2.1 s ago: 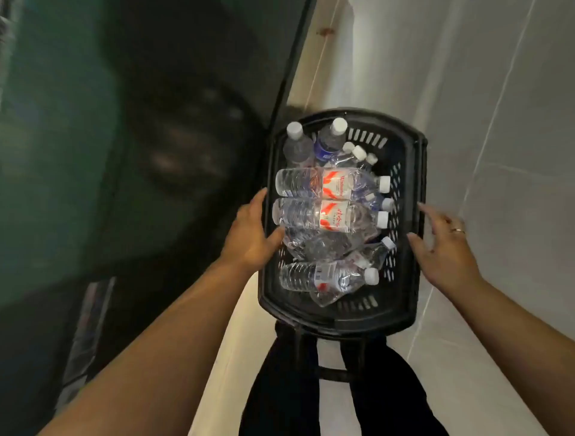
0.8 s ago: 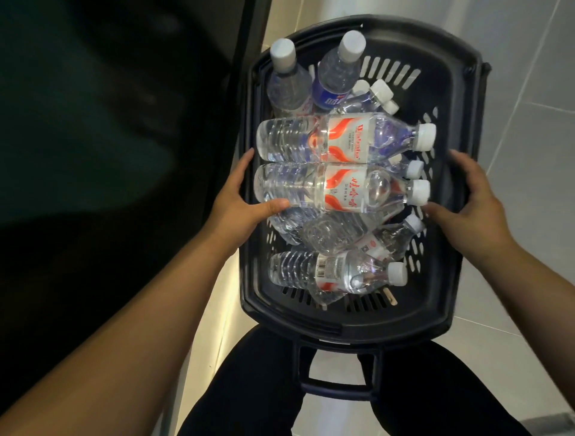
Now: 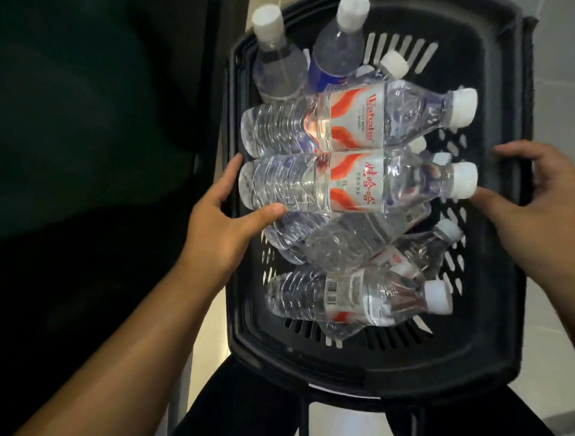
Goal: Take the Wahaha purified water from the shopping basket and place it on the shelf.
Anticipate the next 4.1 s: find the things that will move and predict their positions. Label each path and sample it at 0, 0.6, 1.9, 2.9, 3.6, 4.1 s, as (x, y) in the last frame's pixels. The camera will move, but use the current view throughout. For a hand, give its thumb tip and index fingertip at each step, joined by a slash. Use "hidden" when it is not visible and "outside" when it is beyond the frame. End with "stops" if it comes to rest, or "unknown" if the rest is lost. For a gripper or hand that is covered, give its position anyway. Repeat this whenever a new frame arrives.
black plastic shopping basket: (377, 198) hidden hidden outside outside outside
Wahaha water bottle, red-white label: (352, 120) hidden hidden outside outside outside
Wahaha water bottle, red-white label: (352, 182) hidden hidden outside outside outside
Wahaha water bottle, red-white label: (355, 296) hidden hidden outside outside outside

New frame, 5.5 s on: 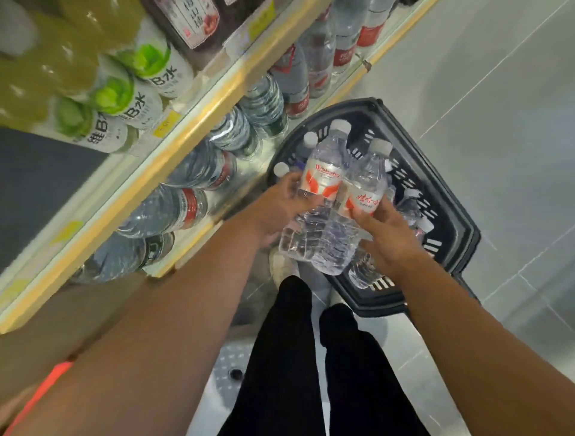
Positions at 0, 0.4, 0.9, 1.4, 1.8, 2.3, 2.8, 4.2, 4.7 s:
Wahaha water bottle, red-white label: (316, 193) (296, 229) (173, 290) (84, 252) (85, 235) (55, 258) outside outside outside
Wahaha water bottle, red-white label: (354, 209) (349, 236) (235, 284) (133, 245) (128, 225) (93, 256) outside outside outside
left hand: (322, 201)/(315, 182) (313, 236)/(288, 203) (174, 307)/(167, 252) (93, 266)/(93, 235) (96, 252)/(97, 212) (62, 265)/(49, 229) outside outside outside
right hand: (350, 208)/(355, 189) (340, 230)/(340, 204) (216, 270)/(216, 233) (136, 262)/(130, 208) (144, 234)/(121, 182) (94, 271)/(68, 213) outside outside outside

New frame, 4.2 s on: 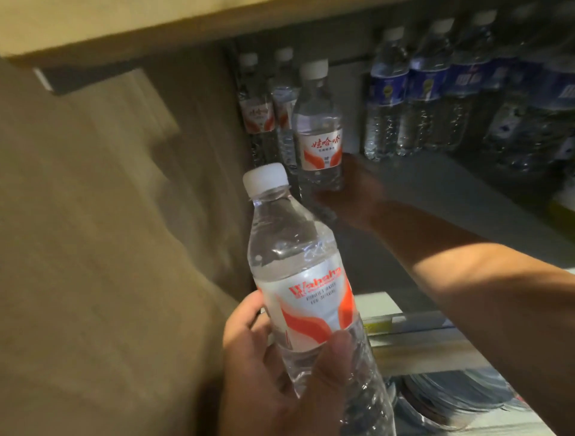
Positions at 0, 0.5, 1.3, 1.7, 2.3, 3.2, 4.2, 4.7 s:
Wahaha water bottle, red-white label: (314, 319) (315, 316) (314, 293) (314, 233) (273, 174) (266, 152) hidden hidden
Wahaha water bottle, red-white label: (320, 144) (305, 133) stops
left hand: (370, 370)/(306, 293) (290, 310)/(299, 297) (369, 324)/(293, 250) (327, 256)/(300, 223) (304, 284)/(267, 245) (315, 286)/(275, 248) unknown
right hand: (311, 189)/(321, 161) (295, 173)/(309, 148) (368, 329)/(320, 233) (331, 313)/(316, 181) (278, 230)/(287, 150) (279, 187)/(290, 160) unknown

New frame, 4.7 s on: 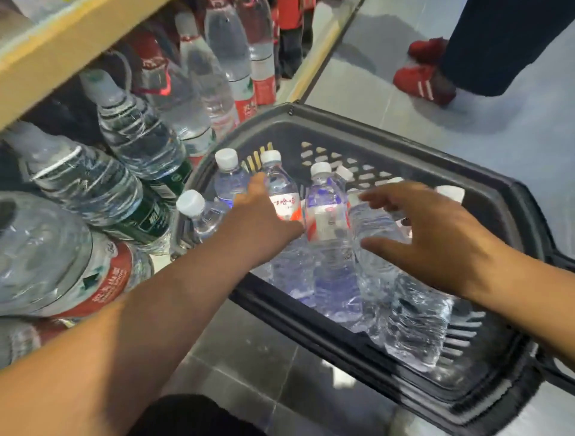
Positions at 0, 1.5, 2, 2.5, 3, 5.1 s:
Wahaha water bottle, red-white label: (286, 225) (248, 167) outside hidden hidden hidden
Wahaha water bottle, red-white label: (331, 241) (333, 193) (164, 245) hidden hidden hidden
left hand: (310, 223)/(269, 175) (261, 152)/(261, 125) (1, 145)/(24, 102) unknown
right hand: (353, 236)/(351, 187) (349, 107)/(331, 104) (137, 182)/(184, 99) unknown

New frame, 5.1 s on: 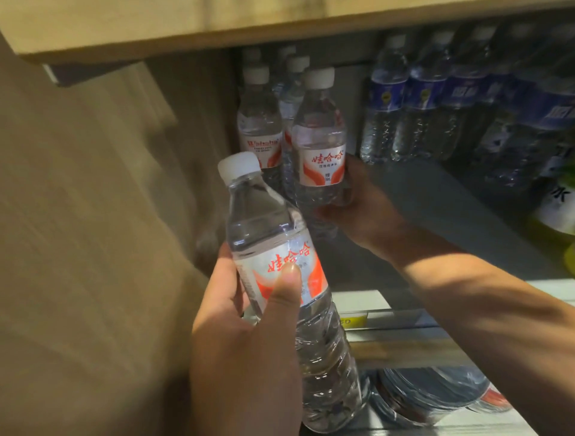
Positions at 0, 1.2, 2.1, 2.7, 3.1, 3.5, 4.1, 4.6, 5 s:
Wahaha water bottle, red-white label: (289, 292) (305, 278) (287, 184) (265, 171) (261, 166) (260, 164) (257, 154) stops
Wahaha water bottle, red-white label: (320, 157) (318, 126) (318, 126) (318, 126) (318, 126) (316, 147) (305, 147) stops
left hand: (309, 272)/(284, 233) (319, 259)/(310, 251) (270, 216)/(240, 171) (254, 203)/(238, 179) (258, 207)/(235, 180) (274, 206)/(249, 182) (265, 193)/(248, 172) (275, 205)/(259, 188) (445, 271)/(406, 214)
right hand: (310, 212)/(329, 160) (338, 277)/(322, 228) (276, 255)/(301, 154) (276, 206)/(277, 178) (281, 215)/(282, 190) (301, 212)/(315, 166) (311, 196)/(313, 167) (336, 213)/(337, 175) (520, 308)/(521, 226)

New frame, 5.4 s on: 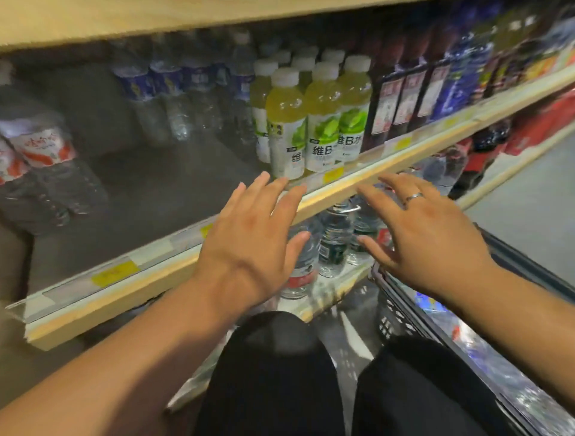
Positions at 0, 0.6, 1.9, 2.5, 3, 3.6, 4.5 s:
Wahaha water bottle, red-white label: hidden (503, 329) (525, 301) (513, 245) (420, 211) (250, 199) (19, 259)
Wahaha water bottle, red-white label: hidden (574, 382) outside (550, 272) (464, 230) (307, 215) (84, 178)
left hand: (305, 232)/(293, 194) (484, 271)/(480, 237) (523, 319)/(518, 316) (506, 282)/(483, 247) (431, 214)/(413, 213) (274, 210)/(268, 203) (34, 249)/(47, 252)
right hand: (363, 233)/(367, 180) (560, 328)/(573, 290) (571, 357)/outside (529, 261)/(519, 245) (456, 212)/(447, 197) (297, 207)/(297, 178) (69, 187)/(75, 145)

